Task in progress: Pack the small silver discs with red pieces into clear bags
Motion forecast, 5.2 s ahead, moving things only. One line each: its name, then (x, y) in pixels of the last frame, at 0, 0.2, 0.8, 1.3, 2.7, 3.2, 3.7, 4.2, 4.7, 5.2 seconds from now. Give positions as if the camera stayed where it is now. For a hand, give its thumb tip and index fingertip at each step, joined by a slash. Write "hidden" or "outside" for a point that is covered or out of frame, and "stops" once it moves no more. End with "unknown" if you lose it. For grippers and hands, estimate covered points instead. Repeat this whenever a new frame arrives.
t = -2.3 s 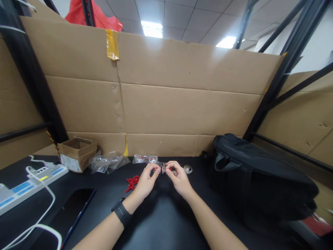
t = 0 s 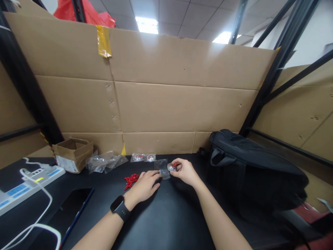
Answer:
paired silver discs with red pieces: (171, 167) (170, 176) (169, 176) (165, 179) (162, 168) stops
left hand: (159, 184)/(164, 177) (162, 186)/(165, 179) (160, 190)/(169, 181) (159, 191)/(169, 185) unknown
right hand: (172, 173)/(172, 166) (171, 182)/(170, 173) (171, 181)/(170, 175) (171, 180)/(169, 175) (168, 175)/(167, 167) (167, 176)/(165, 170) (168, 172)/(166, 171) (169, 169)/(167, 170) (174, 162)/(166, 161) (165, 167)/(166, 166)

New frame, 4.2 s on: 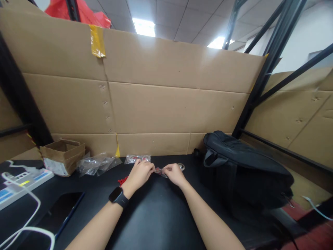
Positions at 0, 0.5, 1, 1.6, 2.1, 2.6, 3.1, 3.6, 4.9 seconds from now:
paired silver discs with red pieces: (159, 171) (154, 170) (157, 171) (158, 170) (160, 174) (160, 177) (159, 173) (165, 161) (155, 159)
small clear plastic bag: (160, 172) (157, 166) (158, 166) (158, 170) (161, 174) (160, 177) (159, 173) (162, 162) (155, 159)
small silver disc: (181, 167) (181, 167) (181, 167) (181, 167) (181, 167) (181, 167) (181, 167) hidden (173, 164)
small red loop piece: (134, 185) (134, 185) (134, 185) (134, 185) (134, 185) (134, 185) (134, 185) (134, 185) (155, 173)
left hand: (153, 170)/(154, 173) (149, 165)/(150, 165) (152, 169)/(154, 167) (152, 174)/(153, 174) (155, 175)/(154, 181) (155, 176)/(159, 174) (155, 173)/(157, 176) (131, 168)/(133, 168) (154, 174)/(153, 175)
right hand: (163, 170)/(161, 171) (168, 163)/(160, 163) (160, 169)/(160, 168) (163, 170)/(163, 171) (166, 173)/(167, 178) (165, 174)/(161, 172) (162, 176)/(158, 174) (166, 163)/(164, 159) (170, 167)/(170, 160)

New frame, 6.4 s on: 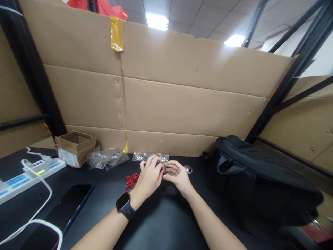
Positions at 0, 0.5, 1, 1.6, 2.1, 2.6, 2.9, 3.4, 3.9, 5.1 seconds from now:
small silver disc: (165, 169) (166, 170) (167, 178) (164, 184) stops
small silver disc: (188, 169) (188, 169) (188, 169) (188, 169) (186, 170) (187, 169) (181, 167) (168, 167) (167, 169) (168, 170)
small red loop piece: (165, 168) (164, 168) (165, 174) (166, 180) (166, 184) stops
small red loop piece: hidden hidden hidden hidden hidden hidden (152, 166) (162, 167) (165, 167) (166, 168)
left hand: (161, 169)/(164, 168) (162, 169)/(164, 169) (165, 174)/(167, 172) (166, 181)/(166, 184) (139, 172)/(140, 173) (142, 171)/(142, 175) (155, 168)/(154, 170) (164, 168)/(164, 168) stops
right hand: (164, 179)/(167, 165) (167, 171)/(167, 169) (167, 177)/(167, 178) (168, 180)/(168, 180) (188, 174)/(183, 167) (189, 174)/(184, 168) (179, 172)/(176, 164) (168, 176)/(170, 162) (167, 177)/(171, 162) (169, 169)/(168, 170)

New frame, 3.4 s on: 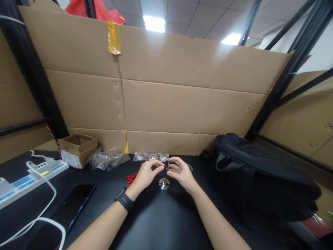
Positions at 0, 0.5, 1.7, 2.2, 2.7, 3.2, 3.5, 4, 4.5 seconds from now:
small silver disc: (164, 184) (164, 184) (164, 184) (164, 184) (164, 184) (164, 184) (166, 185) (163, 183) (162, 170)
small silver disc: (168, 165) (166, 167) (167, 168) (168, 169) (166, 174) (172, 171) (175, 175) (175, 176) (169, 167)
small red loop piece: (162, 165) (164, 166) (166, 167) (166, 168) (170, 168) (175, 169) (177, 173) (177, 173) (172, 168)
left hand: (164, 167)/(164, 166) (164, 166)/(165, 166) (165, 167)/(166, 167) (165, 168)/(165, 167) (166, 175)/(167, 170) (164, 171)/(166, 168) (166, 183)/(167, 187) (163, 176)/(162, 179) (159, 167)/(160, 169)
right hand: (168, 174)/(170, 161) (167, 175)/(170, 161) (169, 167)/(167, 169) (168, 168)/(165, 171) (169, 170)/(167, 171) (177, 166)/(175, 168) (179, 171)/(178, 174) (178, 175)/(177, 176) (173, 167)/(172, 169)

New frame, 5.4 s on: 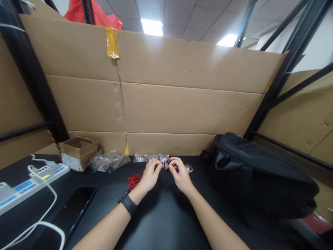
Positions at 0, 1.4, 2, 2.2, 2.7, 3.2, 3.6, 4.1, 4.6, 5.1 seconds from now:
small silver disc: (160, 166) (163, 167) (168, 166) (168, 166) (172, 162) (180, 157) (180, 158) (177, 162) (178, 162) (182, 158)
small silver disc: (166, 165) (165, 167) (169, 166) (169, 166) (172, 162) (180, 157) (180, 158) (177, 162) (178, 162) (182, 158)
small red loop piece: hidden hidden (164, 165) (164, 166) (169, 162) (176, 157) (176, 159) (173, 164) (175, 164) (178, 160)
small red loop piece: (170, 165) (168, 168) (173, 167) (172, 168) (177, 165) (178, 164) (179, 164) (180, 164) (181, 164) (185, 158)
small clear plastic bag: hidden hidden hidden hidden (113, 155) (166, 178) stops
left hand: (161, 165)/(162, 167) (162, 165)/(163, 167) (138, 163)/(135, 165) (133, 166)/(129, 169) (132, 155)/(131, 153) (159, 176)/(170, 170) (157, 190)/(166, 176) (161, 181)/(162, 180) (164, 185)/(163, 186) (161, 165)/(159, 165)
right hand: (170, 165)/(169, 167) (168, 168)/(167, 160) (167, 170)/(169, 160) (167, 170)/(168, 160) (172, 166)/(173, 157) (179, 161)/(181, 153) (179, 162)/(180, 154) (175, 167)/(176, 157) (177, 166)/(178, 157) (180, 163)/(182, 154)

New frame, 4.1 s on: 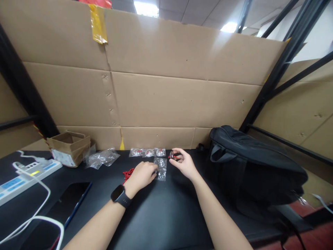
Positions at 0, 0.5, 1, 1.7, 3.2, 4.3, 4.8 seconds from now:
small silver disc: (172, 156) (174, 156) (178, 152) (177, 153) (168, 176) (162, 173) (163, 169)
small silver disc: (173, 156) (174, 156) (178, 152) (178, 153) (168, 176) (163, 173) (164, 169)
small red loop piece: (169, 158) (171, 157) (174, 153) (174, 155) hidden hidden hidden
small red loop piece: (176, 157) (177, 157) (181, 151) (181, 154) (172, 174) hidden hidden
small clear plastic bag: (160, 169) (162, 171) (161, 171) (182, 179) (158, 168) (157, 165) (158, 164)
left hand: (156, 174)/(157, 173) (160, 178)/(159, 179) (157, 158)/(155, 159) (166, 184)/(176, 180) (160, 177)/(159, 178) (157, 174)/(159, 169) (158, 175)/(160, 173)
right hand: (171, 161)/(172, 151) (172, 160)/(173, 150) (176, 156)/(178, 148) (176, 157)/(178, 149) (170, 183)/(168, 176) (168, 176)/(167, 172) (164, 174)/(166, 169)

